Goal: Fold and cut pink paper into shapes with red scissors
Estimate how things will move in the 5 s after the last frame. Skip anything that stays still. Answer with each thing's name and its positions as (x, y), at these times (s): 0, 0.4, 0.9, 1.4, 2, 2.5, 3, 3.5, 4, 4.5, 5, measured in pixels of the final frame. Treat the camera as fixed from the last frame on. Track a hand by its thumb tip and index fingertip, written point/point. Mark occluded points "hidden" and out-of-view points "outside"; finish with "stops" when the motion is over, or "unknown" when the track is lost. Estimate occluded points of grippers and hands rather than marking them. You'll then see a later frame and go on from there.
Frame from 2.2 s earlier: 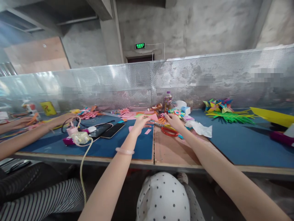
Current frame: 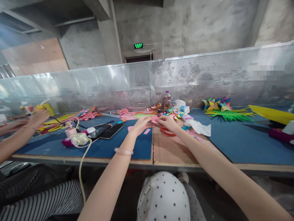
right hand: (156, 120)/(157, 122) (156, 120)/(158, 122) (156, 122)/(156, 119) (156, 124)/(153, 120) (156, 119)/(155, 119) (155, 118)/(158, 117) (155, 118)/(155, 118) (155, 117)/(156, 118) (155, 119)/(155, 117) (154, 120)/(154, 119) (154, 119)/(154, 121)

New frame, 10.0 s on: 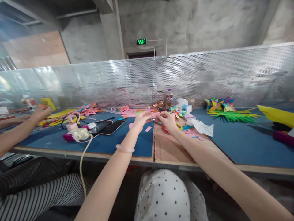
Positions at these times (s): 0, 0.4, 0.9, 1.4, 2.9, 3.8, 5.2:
left hand: (153, 115)/(153, 113) (154, 115)/(153, 114) (154, 115)/(152, 113) (155, 116)/(155, 114) (154, 114)/(156, 115) (155, 118)/(155, 119) (156, 119)/(156, 120)

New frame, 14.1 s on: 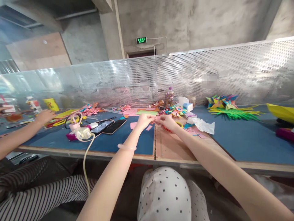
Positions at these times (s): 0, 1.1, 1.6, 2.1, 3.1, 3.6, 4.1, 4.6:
small pink paper sheet: (155, 118) (155, 115) (154, 114) (152, 115) (152, 113) (153, 115) stops
left hand: (157, 118)/(157, 118) (157, 117)/(156, 112) (155, 114)/(156, 114) unknown
right hand: (155, 120)/(157, 122) (157, 116)/(158, 119) (157, 117)/(156, 113) (157, 117)/(154, 114) (160, 116)/(157, 115) (156, 116)/(156, 116) (158, 118)/(153, 116) (157, 115)/(155, 119)

